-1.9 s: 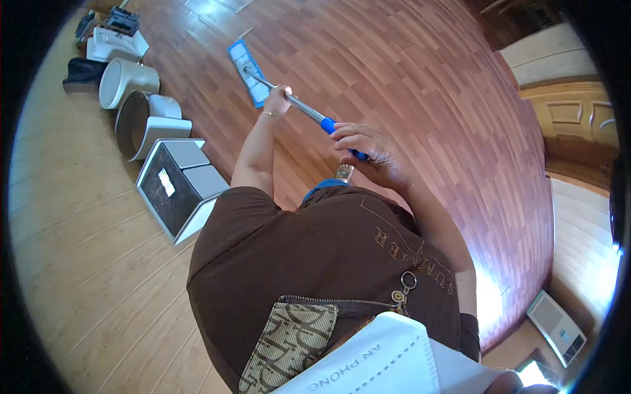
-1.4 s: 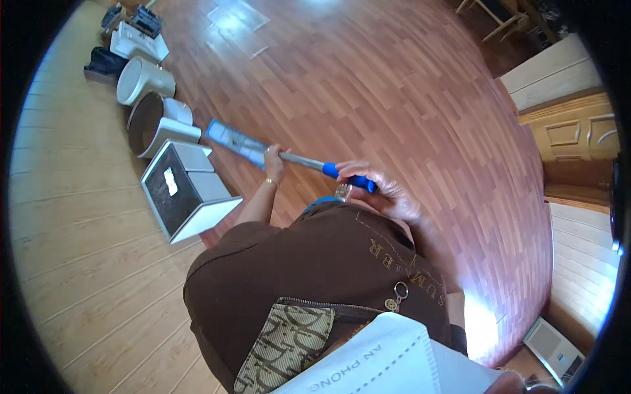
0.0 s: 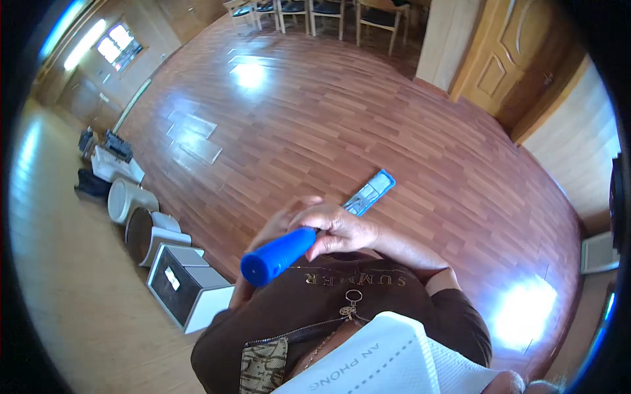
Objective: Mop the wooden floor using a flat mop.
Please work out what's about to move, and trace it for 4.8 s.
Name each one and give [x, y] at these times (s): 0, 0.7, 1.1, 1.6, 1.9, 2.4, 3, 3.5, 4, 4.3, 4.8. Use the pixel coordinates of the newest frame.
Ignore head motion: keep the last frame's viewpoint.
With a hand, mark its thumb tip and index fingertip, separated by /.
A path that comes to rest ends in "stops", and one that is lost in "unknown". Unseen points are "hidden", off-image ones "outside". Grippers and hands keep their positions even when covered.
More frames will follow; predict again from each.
blue flat mop with metal handle: [347, 210] [355, 187] [404, 226] [397, 275] [385, 289] [410, 313] [448, 296] [415, 247] [341, 241] [327, 245] [358, 227]
left hand: [290, 223]/[292, 212] [213, 149]/[215, 141] [305, 141]/[326, 130] [391, 217]/[398, 217] [403, 232]/[406, 233] [408, 275]/[424, 278] [425, 298]/[444, 294] [391, 321]/[402, 301] [357, 353]/[351, 325] [343, 359]/[336, 331] [313, 326]/[318, 294]
right hand: [308, 263]/[293, 237] [297, 193]/[311, 189] [371, 205]/[374, 205] [396, 273]/[390, 283] [380, 288]/[371, 294] [403, 306]/[396, 313] [441, 292]/[444, 292] [398, 238]/[403, 237] [328, 235]/[327, 231] [315, 239]/[317, 235] [349, 225]/[353, 220]

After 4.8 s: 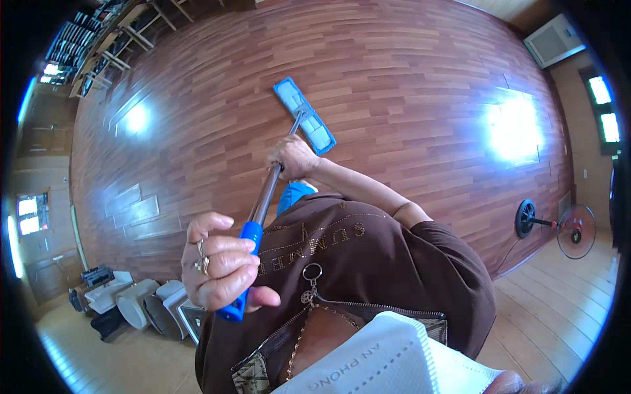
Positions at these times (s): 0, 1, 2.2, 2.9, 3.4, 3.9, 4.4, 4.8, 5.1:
blue flat mop with metal handle: [275, 172] [395, 119] [406, 70] [312, 51] [276, 140] [285, 163] [282, 92] [329, 47] [360, 50]
left hand: [285, 303]/[253, 275] [349, 132]/[351, 116] [382, 67]/[381, 56] [350, 49]/[323, 37] [390, 110]/[354, 90] [389, 147]/[341, 116] [338, 107]/[306, 78] [339, 64]/[326, 43] [342, 64]/[343, 55]
right hand: [282, 172]/[281, 166] [403, 131]/[403, 125] [405, 87]/[404, 84] [299, 82]/[309, 76] [281, 181]/[278, 171] [294, 186]/[290, 185] [281, 120]/[283, 117] [319, 66]/[323, 67] [353, 64]/[360, 63]

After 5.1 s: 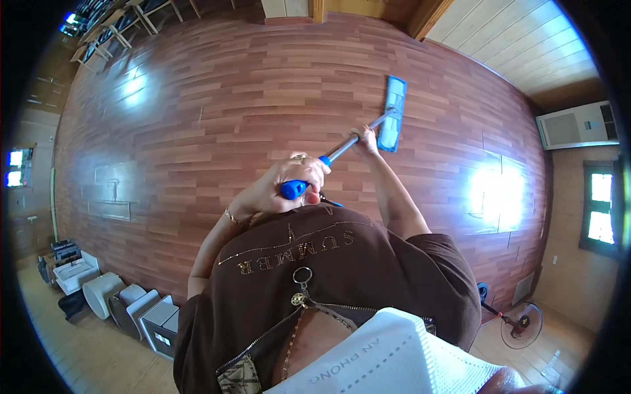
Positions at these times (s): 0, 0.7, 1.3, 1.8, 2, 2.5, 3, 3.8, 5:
blue flat mop with metal handle: [351, 143] [300, 190] [212, 226] [205, 216] [204, 209] [185, 201] [183, 186] [260, 160] [160, 197]
left hand: [311, 201]/[314, 192] [255, 317]/[238, 297] [285, 315]/[256, 303] [316, 258]/[320, 195] [305, 246]/[314, 182] [164, 376]/[183, 374] [125, 375]/[140, 370] [282, 159]/[278, 154] [171, 201]/[170, 199]
right hand: [345, 136]/[353, 138] [295, 185]/[309, 182] [247, 234]/[218, 209] [318, 268]/[280, 199] [311, 254]/[303, 204] [314, 211]/[314, 186] [339, 183]/[338, 179] [361, 184]/[351, 176] [166, 188]/[170, 184]

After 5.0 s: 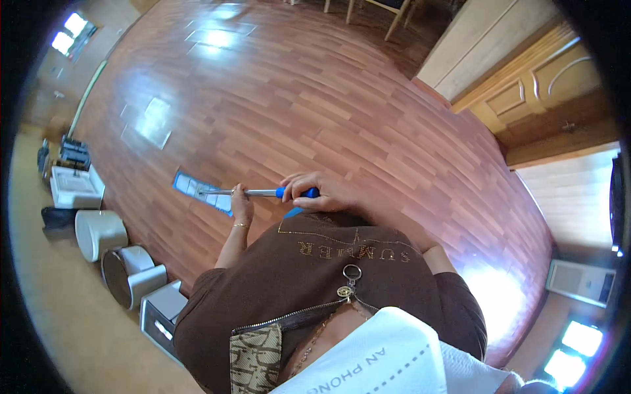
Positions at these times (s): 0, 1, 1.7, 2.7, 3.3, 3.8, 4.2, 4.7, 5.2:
blue flat mop with metal handle: [252, 192] [350, 117] [415, 204] [315, 149] [237, 111] [217, 133] [275, 148] [366, 245] [357, 299]
left hand: [246, 192]/[246, 189] [351, 116]/[351, 115] [415, 217]/[418, 212] [337, 167]/[325, 164] [251, 108]/[243, 110] [235, 135]/[227, 137] [293, 155]/[286, 155] [376, 247]/[370, 239] [357, 293]/[358, 290]
right hand: [296, 207]/[299, 204] [354, 154]/[355, 151] [396, 254]/[397, 257] [325, 271]/[336, 239] [230, 141]/[229, 137] [222, 159]/[223, 156] [291, 207]/[289, 201] [330, 363]/[351, 359] outside

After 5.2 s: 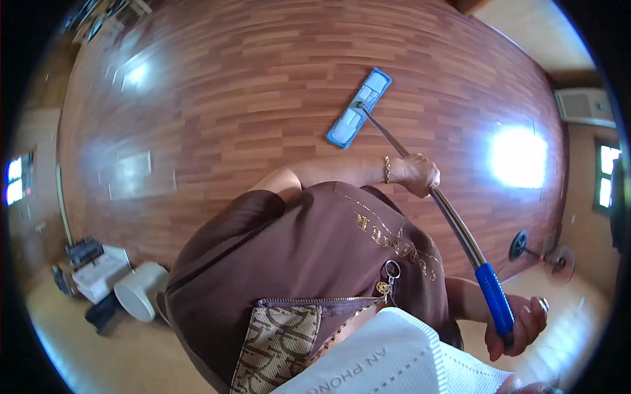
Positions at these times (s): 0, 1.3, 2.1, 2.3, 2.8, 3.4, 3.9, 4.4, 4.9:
blue flat mop with metal handle: [436, 194] [234, 217] [283, 245] [296, 233] [346, 223] [361, 307] [390, 332] [401, 331] [345, 288]
left hand: [423, 192]/[421, 188] [243, 195]/[244, 202] [285, 217]/[284, 223] [298, 200]/[293, 208] [345, 187]/[338, 186] [293, 328]/[276, 293] outside outside outside
right hand: [489, 367]/[519, 324] [285, 241]/[279, 236] [347, 260]/[342, 258] [375, 276]/[373, 270] [389, 343]/[384, 341] [361, 344]/[350, 339] [369, 349]/[359, 344] [379, 345]/[375, 341] [336, 309]/[324, 292]

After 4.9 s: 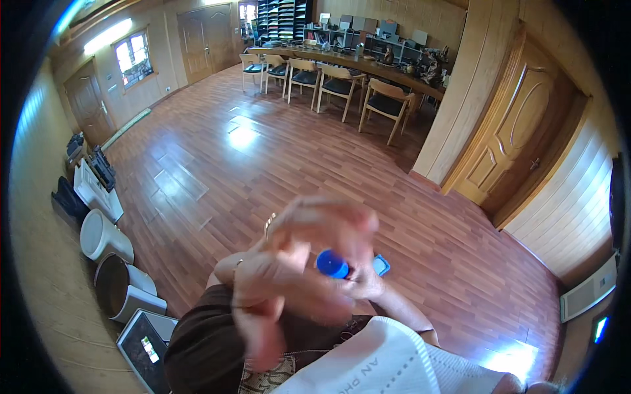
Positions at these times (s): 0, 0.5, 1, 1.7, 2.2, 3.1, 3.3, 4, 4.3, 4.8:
blue flat mop with metal handle: [337, 266] [323, 239] [342, 241] [372, 334] [362, 383] [413, 337] [411, 320] [455, 350] [452, 374] [447, 383]
left hand: [255, 367]/[349, 308] [251, 226]/[258, 211] [258, 182]/[277, 173] [353, 259]/[359, 266] [392, 321]/[391, 326] [355, 375]/[390, 387] [360, 363]/[388, 371] [441, 347]/[456, 346] [452, 353]/[463, 356] [488, 349]/[489, 350]
right hand: [314, 291]/[319, 261] [309, 256]/[315, 254] [330, 255]/[335, 256] [367, 333]/[366, 337] [353, 373]/[342, 379] [391, 320]/[395, 319] [391, 305]/[392, 307] [439, 341]/[439, 345] [436, 368]/[432, 376] [426, 382]/[417, 387]

